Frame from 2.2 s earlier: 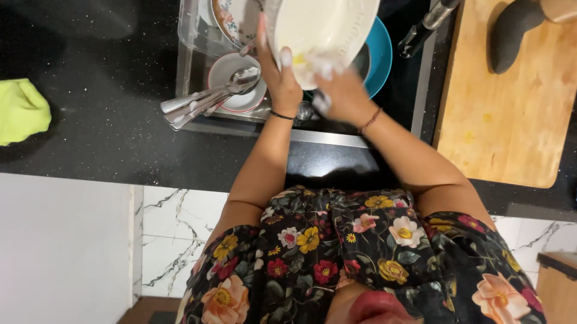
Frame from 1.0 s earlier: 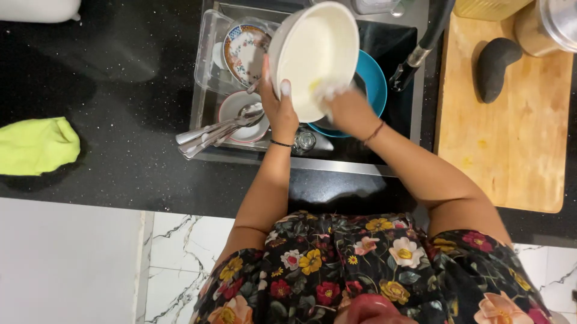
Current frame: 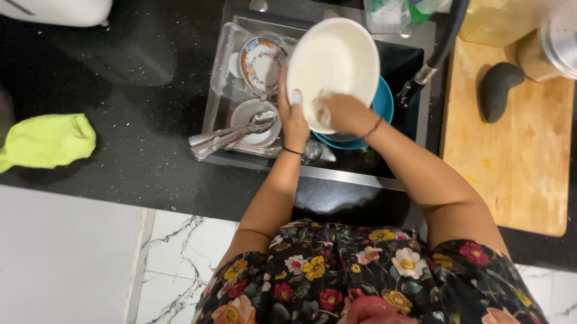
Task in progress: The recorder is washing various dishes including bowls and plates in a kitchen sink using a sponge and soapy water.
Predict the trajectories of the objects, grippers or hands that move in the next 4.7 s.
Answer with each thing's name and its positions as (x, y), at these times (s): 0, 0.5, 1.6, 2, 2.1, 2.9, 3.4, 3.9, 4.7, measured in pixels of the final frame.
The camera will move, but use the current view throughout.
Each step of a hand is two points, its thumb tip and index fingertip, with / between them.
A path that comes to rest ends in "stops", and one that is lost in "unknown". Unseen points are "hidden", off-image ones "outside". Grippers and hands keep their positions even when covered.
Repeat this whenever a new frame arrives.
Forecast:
large white plastic colander bowl: (332, 74) (329, 73) (280, 52) (207, 63) (201, 69) (186, 76) (243, 91) stops
yellow soapy sponge: (322, 108) (339, 92) (384, 129) (393, 136) (397, 138) (404, 138) (403, 130) (404, 119) (395, 132)
grey bowl: (341, 135) (341, 135) (341, 135) (341, 135) (341, 135) (341, 135) (341, 135) (392, 99) (392, 98)
left hand: (297, 91)/(285, 69) (299, 90)/(286, 67) (235, 81)/(231, 68) (174, 86)/(168, 79) (171, 89)/(165, 82) (159, 98)/(154, 97) (301, 116)/(290, 98) (352, 95)/(346, 91) (347, 92)/(341, 92)
right hand: (325, 111)/(328, 108) (338, 87)/(345, 85) (377, 131)/(379, 121) (388, 136)/(392, 128) (391, 139)/(396, 130) (400, 133)/(408, 132) (401, 122)/(406, 119) (397, 116)/(402, 110) (392, 129)/(395, 127)

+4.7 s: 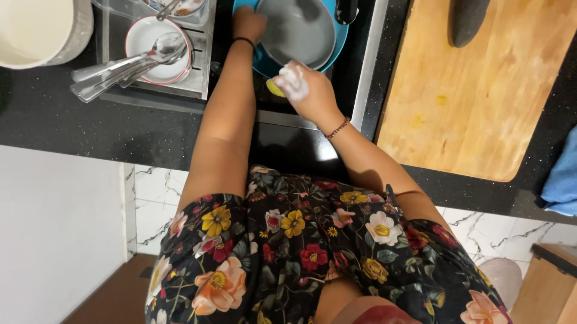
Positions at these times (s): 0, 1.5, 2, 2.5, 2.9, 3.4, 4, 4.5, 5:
yellow soapy sponge: (282, 85) (315, 55) (305, 60) (304, 55) (292, 37) outside outside (270, 10) (266, 10)
grey bowl: (295, 32) (283, 13) (278, 18) (250, 8) outside outside outside stops
left hand: (262, 16)/(255, 16) outside (247, 2)/outside outside outside (226, 4)/outside (234, 6)/outside (234, 3)/outside (236, 2)/outside
right hand: (276, 81)/(284, 77) (324, 47)/(321, 34) (319, 44)/(305, 40) (318, 41)/(308, 39) (297, 34)/(297, 24) (251, 12)/outside outside (267, 8)/outside (269, 16)/outside

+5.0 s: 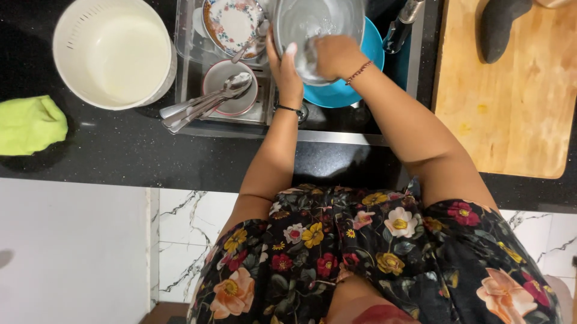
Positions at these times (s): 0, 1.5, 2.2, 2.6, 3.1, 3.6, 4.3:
yellow soapy sponge: (312, 50) (308, 75) (318, 63) (316, 53) (325, 51) (323, 60) (315, 66)
grey bowl: (319, 34) (314, 31) (310, 30) (303, 38) (309, 42) (312, 39) (314, 40)
left hand: (290, 46)/(275, 25) (295, 50)/(268, 17) (305, 50)/(272, 15) (285, 46)/(264, 16) (291, 46)/(272, 14) (293, 46)/(271, 13) (294, 49)/(275, 20)
right hand: (315, 55)/(314, 36) (305, 79)/(292, 64) (323, 74)/(318, 61) (317, 76)/(306, 48) (322, 77)/(313, 45) (329, 72)/(313, 57) (316, 97)/(308, 59)

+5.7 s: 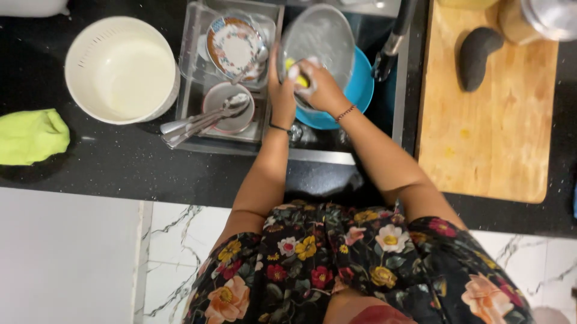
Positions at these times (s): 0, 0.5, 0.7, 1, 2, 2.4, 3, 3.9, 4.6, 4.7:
yellow soapy sponge: (298, 74) (309, 76) (327, 51) (312, 71) (337, 46) (320, 90) (321, 86) (323, 62) (315, 58) (320, 53)
grey bowl: (318, 55) (333, 59) (324, 56) (331, 65) (339, 66) (327, 60) (321, 55) stops
left hand: (295, 68)/(278, 43) (302, 69)/(291, 42) (304, 70)/(286, 41) (313, 72)/(295, 43) (323, 76)/(308, 45) (313, 72)/(295, 44) (312, 72)/(288, 42) (309, 72)/(289, 45) (298, 67)/(278, 41) (302, 68)/(280, 40)
right hand: (295, 85)/(295, 66) (303, 79)/(305, 58) (328, 50)/(338, 32) (309, 80)/(306, 60) (328, 53)/(329, 39) (318, 99)/(318, 91) (319, 82)/(322, 69) (320, 67)/(325, 49) (319, 65)/(318, 51) (322, 60)/(321, 43)

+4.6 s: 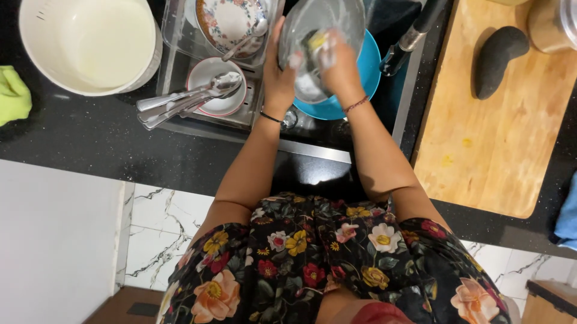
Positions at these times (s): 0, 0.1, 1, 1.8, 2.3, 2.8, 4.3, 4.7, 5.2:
yellow soapy sponge: (317, 44) (323, 41) (340, 30) (338, 28) (337, 31) (333, 42) (364, 97) (368, 89) (341, 62)
grey bowl: (322, 47) (325, 46) (333, 51) (333, 57) (338, 63) (338, 65) (336, 102) (338, 120) (330, 69)
left hand: (299, 54)/(281, 19) (303, 56)/(284, 19) (315, 60)/(295, 24) (322, 63)/(304, 27) (317, 60)/(304, 29) (317, 60)/(304, 31) (322, 70)/(312, 50) (312, 101)/(299, 108) (312, 61)/(317, 76)
right hand: (320, 53)/(322, 37) (324, 48)/(327, 29) (340, 47)/(340, 35) (332, 45)/(341, 33) (330, 45)/(335, 35) (325, 45)/(331, 31) (345, 118)/(348, 106) (356, 115)/(356, 103) (319, 63)/(329, 55)

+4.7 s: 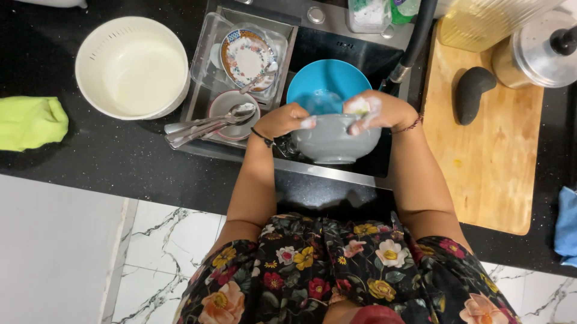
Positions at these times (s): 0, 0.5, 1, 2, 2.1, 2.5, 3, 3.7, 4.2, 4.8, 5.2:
yellow soapy sponge: (360, 108) (333, 85) (321, 69) (307, 69) (302, 80) (305, 73) (320, 102) (326, 59) (314, 64) (336, 76) (327, 78)
grey bowl: (335, 138) (326, 94) (321, 90) (309, 78) (308, 75) (317, 78) (299, 66) (314, 90) (309, 81) (311, 75) (301, 73)
left hand: (312, 122)/(300, 130) (309, 88)/(315, 101) (304, 87)/(309, 97) (286, 81)/(295, 88) (286, 80)/(295, 87) (291, 88)/(299, 88) (253, 83)/(268, 70) (290, 86)/(295, 97) (281, 89)/(283, 82) (271, 80)/(284, 75) (263, 81)/(272, 74)
right hand: (351, 131)/(351, 121) (315, 87)/(323, 80) (315, 63)/(316, 58) (309, 79)/(307, 63) (301, 91)/(300, 78) (306, 89)/(300, 70) (314, 116)/(317, 96) (319, 63)/(319, 48) (313, 80)/(309, 64) (333, 84)/(332, 74) (327, 89)/(326, 77)

